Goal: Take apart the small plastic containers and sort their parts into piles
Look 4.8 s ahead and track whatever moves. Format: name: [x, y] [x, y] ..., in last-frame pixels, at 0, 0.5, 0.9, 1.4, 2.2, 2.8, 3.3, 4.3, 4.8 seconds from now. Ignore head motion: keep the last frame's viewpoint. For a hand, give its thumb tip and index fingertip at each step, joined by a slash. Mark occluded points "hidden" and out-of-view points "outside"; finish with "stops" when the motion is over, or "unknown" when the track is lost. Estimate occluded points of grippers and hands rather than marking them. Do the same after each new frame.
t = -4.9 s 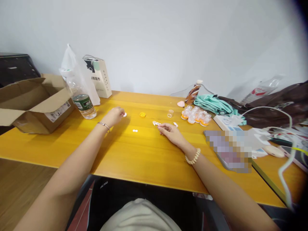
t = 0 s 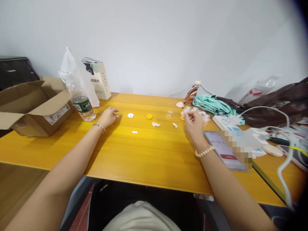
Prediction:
clear plastic container cover: hidden [192, 119] [172, 134] [158, 136] [155, 140] [154, 137] [154, 136] [156, 139] [156, 138]
orange container base cap: hidden hidden [170, 140] [156, 142] [148, 146] [151, 142] stops
white round lid insert: hidden hidden [170, 138] [156, 140] [150, 145] stops
left hand: [117, 115]/[119, 113] [120, 113]/[122, 112] [127, 114]/[129, 112] [154, 156]/[150, 141] [153, 148]/[150, 146] [156, 146]/[156, 142] [155, 147]/[154, 143] [154, 148]/[152, 146] [153, 147]/[151, 146]
right hand: [186, 114]/[184, 115] [191, 122]/[193, 119] [168, 137]/[171, 136] [152, 141]/[157, 137] [152, 143]/[153, 141] [154, 141]/[155, 132] [152, 142]/[156, 130] [152, 143]/[153, 134] [152, 143]/[153, 136]

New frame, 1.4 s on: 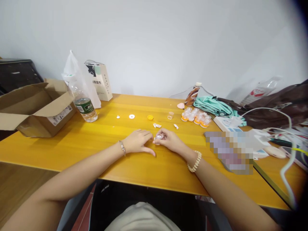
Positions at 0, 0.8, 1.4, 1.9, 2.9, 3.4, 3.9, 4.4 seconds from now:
orange container base cap: [157, 143] [149, 147] [152, 143] [151, 143] [151, 146] stops
white round lid insert: [157, 141] [151, 146] stops
left hand: [155, 157]/[151, 142] [154, 149]/[151, 147] [157, 147]/[157, 143] [156, 148]/[155, 144] stops
right hand: [153, 142]/[157, 138] [153, 144]/[154, 142] [155, 142]/[156, 133] [153, 144]/[157, 131] [153, 144]/[154, 135] [153, 145]/[154, 138] stops

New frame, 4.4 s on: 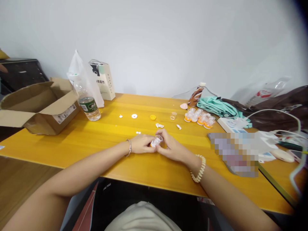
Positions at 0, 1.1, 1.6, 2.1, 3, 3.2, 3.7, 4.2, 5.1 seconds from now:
clear plastic container cover: [158, 139] [173, 116] [170, 114] stops
white basket holder stem: hidden [158, 142] [158, 142] [158, 140] [158, 138] [159, 141] [157, 137] [152, 130] [158, 138]
left hand: [156, 149]/[154, 146] [159, 150]/[152, 146] [159, 150]/[151, 146] [160, 149]/[152, 146] [158, 140]/[158, 138] [159, 144]/[159, 141] [158, 137]/[158, 137] [154, 132]/[156, 128] [160, 144]/[165, 135]
right hand: [155, 144]/[156, 138] [175, 118]/[178, 113] [169, 116]/[173, 110] [172, 116]/[176, 109] [156, 144]/[156, 140] [155, 148]/[153, 143] [154, 146]/[153, 142] [152, 152]/[152, 144] [161, 141]/[156, 141]

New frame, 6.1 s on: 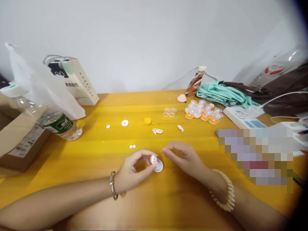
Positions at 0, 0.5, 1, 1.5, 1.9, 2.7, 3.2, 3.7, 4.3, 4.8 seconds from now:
white basket holder stem: [154, 160] [158, 159] [159, 153] [161, 149] [162, 153] [162, 154] [162, 157] [163, 155] [159, 155] [159, 154]
left hand: [154, 166]/[156, 157] [158, 166]/[159, 158] [159, 161]/[161, 151] [161, 157]/[164, 149] [161, 159]/[164, 152] [162, 159]/[164, 153] [161, 161]/[160, 157] [159, 160]/[160, 157] [157, 159]/[159, 152] [159, 160]/[161, 152]
right hand: [165, 151]/[164, 156] [167, 156]/[164, 156] [165, 158]/[162, 152] [165, 157]/[162, 150] [164, 151]/[164, 151] [163, 154]/[164, 153] [162, 156]/[164, 156] [162, 155]/[164, 155] [163, 154]/[164, 151] [162, 154]/[164, 149]

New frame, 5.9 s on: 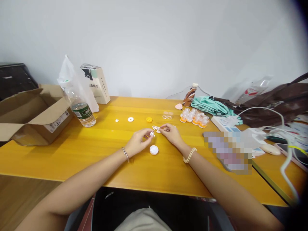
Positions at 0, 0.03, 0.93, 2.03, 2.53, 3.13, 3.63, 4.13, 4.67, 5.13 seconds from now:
white perforated basket flap: hidden hidden hidden hidden hidden hidden hidden [158, 137] [166, 127] [160, 128]
right hand: [159, 129]/[161, 129] [159, 128]/[161, 128] [154, 138]/[153, 141] [156, 136]/[155, 140] [155, 139]/[153, 140] [157, 135]/[155, 138] [157, 135]/[159, 137] [159, 136]/[159, 138] [168, 126]/[169, 128] [160, 129]/[160, 130]

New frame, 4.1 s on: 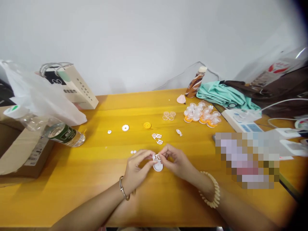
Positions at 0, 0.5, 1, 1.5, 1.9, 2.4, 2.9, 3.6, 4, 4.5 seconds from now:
white round lid insert: [158, 167] [158, 167] [158, 167] [158, 167] [158, 167] [158, 167] [156, 165] [153, 155] [138, 129] [143, 123]
white basket holder stem: [154, 157] [152, 160] [153, 166] [155, 181] [159, 171] [189, 141] [185, 140] stops
white perforated basket flap: [158, 157] [168, 141] [160, 138] [159, 141] stops
left hand: [154, 161]/[156, 156] [148, 162]/[153, 156] [151, 165]/[154, 158] [156, 172]/[157, 162] [157, 169]/[158, 158] [148, 160]/[150, 152] [159, 178]/[160, 165] [153, 163]/[151, 151] [139, 133]/[138, 125] [143, 127]/[142, 121]
right hand: [160, 157]/[160, 158] [170, 140]/[172, 141] [160, 139]/[161, 139] [165, 145]/[165, 146] [157, 164]/[157, 161] [188, 134]/[191, 138] [183, 133]/[190, 136] [156, 169]/[157, 160] stops

